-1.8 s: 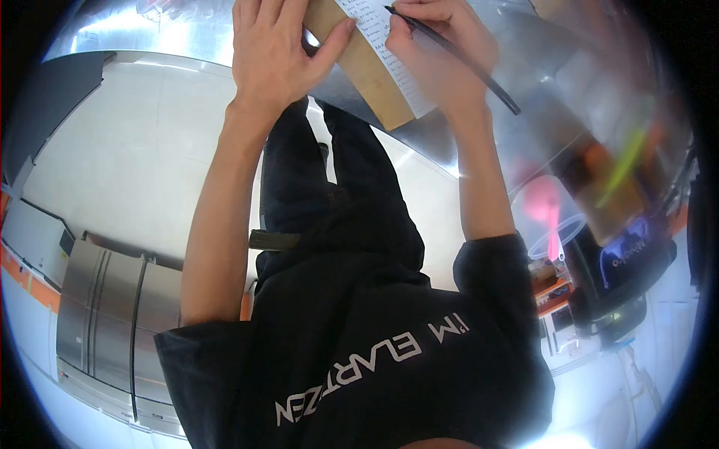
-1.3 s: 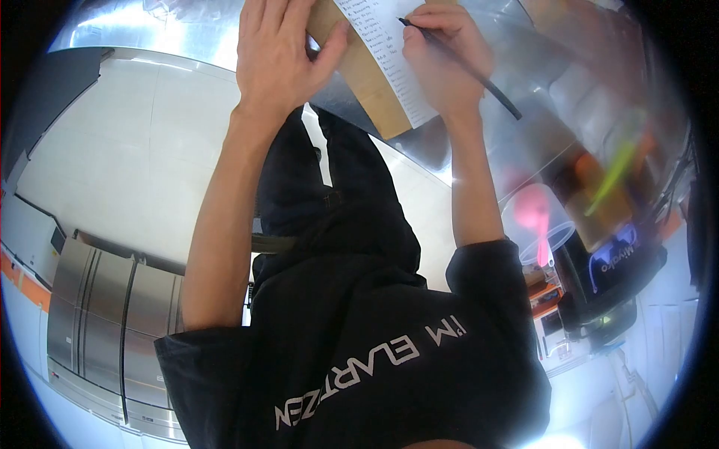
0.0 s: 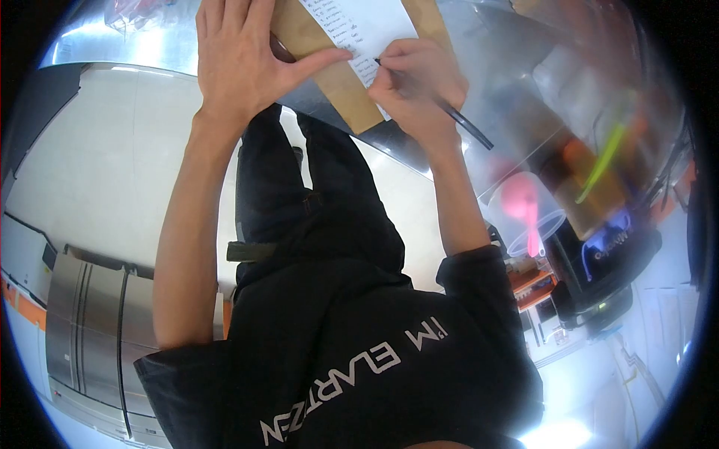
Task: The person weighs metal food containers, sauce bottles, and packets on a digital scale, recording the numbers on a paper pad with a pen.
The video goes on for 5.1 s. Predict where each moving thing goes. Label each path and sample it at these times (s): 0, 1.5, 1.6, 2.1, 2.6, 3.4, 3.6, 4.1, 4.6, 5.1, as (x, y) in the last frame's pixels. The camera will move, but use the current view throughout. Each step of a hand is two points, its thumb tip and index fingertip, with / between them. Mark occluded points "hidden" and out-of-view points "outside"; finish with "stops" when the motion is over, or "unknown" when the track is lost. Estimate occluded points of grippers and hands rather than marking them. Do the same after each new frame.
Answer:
black pen: (436, 100) (436, 99) (435, 99) (436, 99) (434, 98) (435, 98) (495, 82) (501, 87) stops
brown sauce bottle with purple cap: (571, 180) (571, 180) (571, 180) (571, 180) (571, 180) (571, 180) (571, 180) (571, 180) (571, 180) (565, 194)
right hand: (378, 69)/(390, 64) (378, 68)/(391, 64) (379, 67)/(390, 63) (376, 68)/(390, 65) (378, 64)/(386, 61) (382, 60)/(395, 58) (417, 71)/(441, 48) (482, 108)/(499, 105) (522, 192)/(537, 189) (591, 227)/(590, 252)

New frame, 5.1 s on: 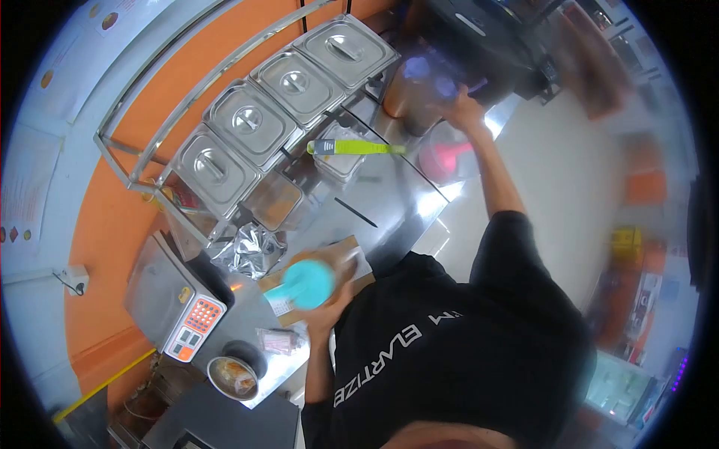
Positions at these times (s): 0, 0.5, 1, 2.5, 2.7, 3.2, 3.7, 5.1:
black pen: (356, 212) (356, 212) (356, 212) (356, 212) (356, 212) (356, 212) (356, 212) (362, 225)
sauce bottle with teal cap: (318, 278) (403, 166) (392, 161) stops
brown sauce bottle with purple cap: (433, 103) (447, 97) (449, 100) (138, 309) stops
left hand: (344, 286)/(306, 266) (419, 179)/(391, 153) (377, 240)/(364, 226) (338, 350)/(338, 346) (322, 348)/(320, 345) (320, 368)/(326, 369) (331, 370)/(326, 364) (326, 294)/(301, 298)
right hand: (430, 107)/(461, 84) (441, 101)/(476, 73) (448, 154)/(498, 32) (309, 275)/(324, 276) (341, 268)/(359, 272) (367, 270)/(371, 275) (364, 275)/(375, 280) (372, 242)/(369, 235)

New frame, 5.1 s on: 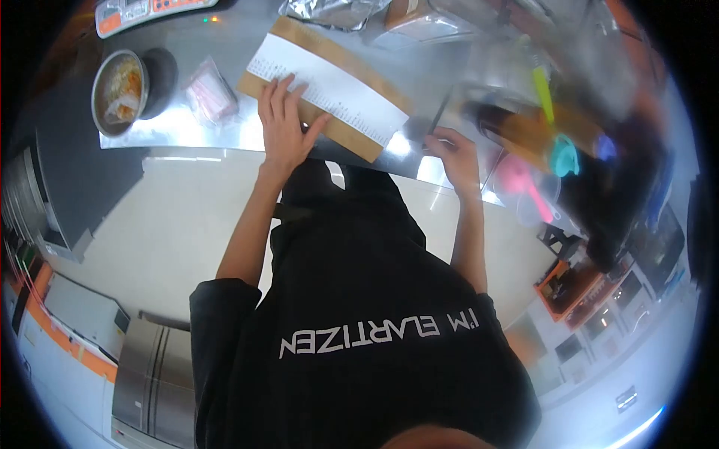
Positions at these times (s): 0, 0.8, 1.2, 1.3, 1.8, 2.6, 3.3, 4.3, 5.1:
black pen: (437, 119) (398, 119) (395, 120) (396, 121) (398, 122) (403, 120) (445, 99) (442, 108) (442, 108)
orange sauce bottle with purple cap: (580, 130) (580, 130) (580, 130) (580, 130) (580, 130) (580, 130) (580, 130) (588, 144) (597, 234)
left hand: (329, 114)/(304, 85) (329, 108)/(296, 81) (329, 106)/(295, 81) (329, 106)/(295, 81) (328, 106)/(295, 81) (328, 106)/(295, 82) outside/(117, 1) unknown
right hand: (429, 141)/(432, 133) (370, 122)/(371, 116) (368, 121)/(370, 115) (368, 120)/(370, 115) (369, 119)/(372, 116) (372, 119)/(375, 114) (441, 128)/(454, 115) (586, 152)/(597, 170) (600, 238)/(604, 248)

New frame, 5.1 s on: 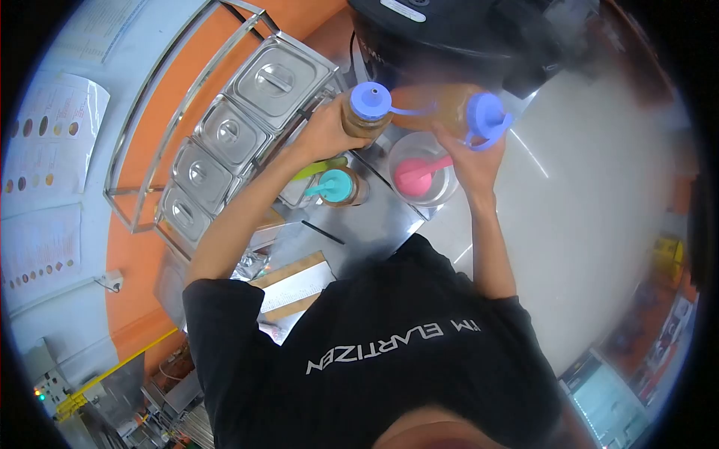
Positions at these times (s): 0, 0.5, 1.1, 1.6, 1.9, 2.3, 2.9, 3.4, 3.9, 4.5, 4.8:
black pen: (324, 232) (324, 232) (324, 232) (324, 232) (324, 232) (324, 232) (324, 232) (324, 232) (333, 246) (317, 273) (317, 270)
brown sauce bottle with purple cap: (365, 114) (361, 119) (346, 130) (354, 110) stops
orange sauce bottle with purple cap: (452, 112) (445, 121) (374, 150) (158, 302) (156, 308) (161, 309) (161, 309) hidden hidden hidden hidden
left hand: (367, 142)/(360, 98) (368, 143)/(355, 106) (290, 211)/(292, 188) (287, 379)/(287, 375) (355, 372)/(357, 368) (286, 380)/(285, 368) (292, 346)/(285, 344) (298, 324)/(294, 322) (302, 299)/(275, 303) stops
right hand: (432, 128)/(475, 97) (435, 138)/(478, 103) (396, 174)/(473, 85) (156, 303)/(133, 288) (152, 315)/(134, 297) (214, 349)/(210, 343) (311, 359)/(313, 354) (335, 248)/(334, 232) (344, 254)/(345, 244) (314, 286)/(308, 287) (316, 284)/(310, 285)

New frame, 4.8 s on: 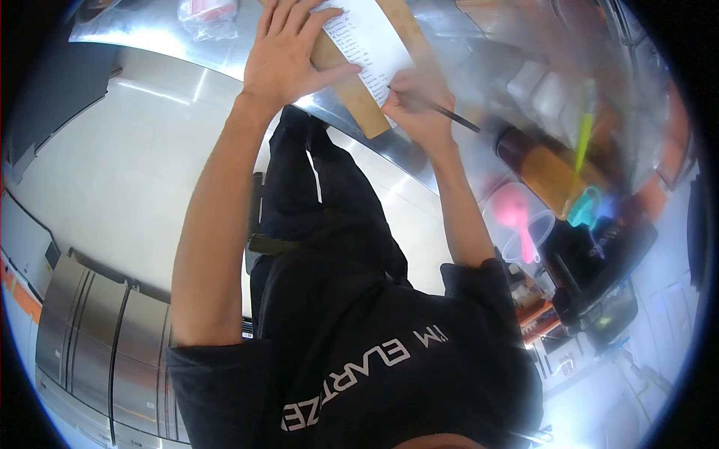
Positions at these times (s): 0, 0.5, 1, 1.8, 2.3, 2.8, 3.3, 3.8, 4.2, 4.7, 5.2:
black pen: (435, 107) (434, 107) (430, 107) (432, 108) (432, 110) (469, 110) (474, 116) stops
orange sauce bottle with purple cap: hidden hidden hidden hidden hidden hidden hidden hidden (637, 317) (611, 323) (585, 233)
right hand: (390, 93)/(397, 87) (388, 92)/(396, 87) (388, 91)/(395, 85) (390, 90)/(396, 87) (391, 89)/(398, 86) (445, 129)/(451, 124) (454, 134)/(475, 130) (541, 218)/(558, 191) (619, 354)/(652, 335) (611, 312)/(607, 324) (586, 226)/(582, 246)

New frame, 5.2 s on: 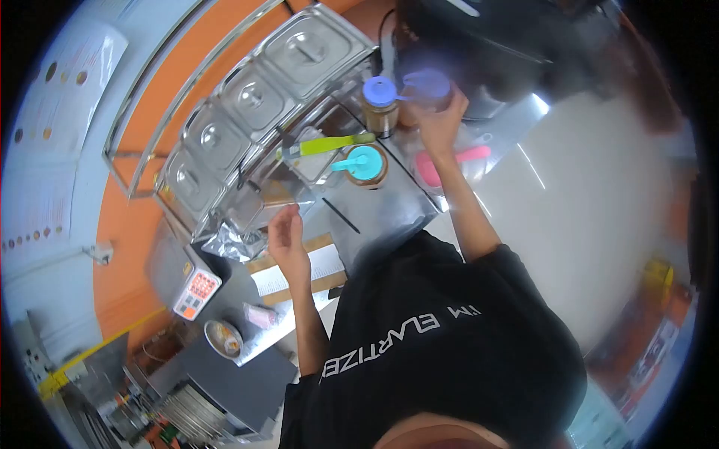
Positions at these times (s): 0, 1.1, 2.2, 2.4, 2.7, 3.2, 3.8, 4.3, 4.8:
black pen: (342, 216) (342, 216) (342, 216) (342, 216) (342, 216) (342, 216) (345, 228) (320, 259) (322, 255)
orange sauce bottle with purple cap: (422, 98) (383, 111) stops
silver foil packet: (230, 241) (230, 241) (148, 294) (152, 281) (151, 286) (153, 287) hidden hidden hidden
left hand: (298, 217)/(291, 207) (284, 293)/(275, 284) (151, 306)/(157, 297) (152, 289)/(158, 281) (164, 294)/(169, 287) (271, 320)/(270, 311) (292, 300)/(278, 296) (298, 282)/(279, 282) (295, 283)/(272, 289)
right hand: (413, 101)/(452, 82) (259, 244)/(267, 188) (235, 286)/(227, 268) (261, 287)/(255, 272) (288, 274)/(285, 265) (344, 233)/(348, 220) (358, 244)/(358, 232) (317, 272)/(312, 268) (317, 267)/(310, 267)

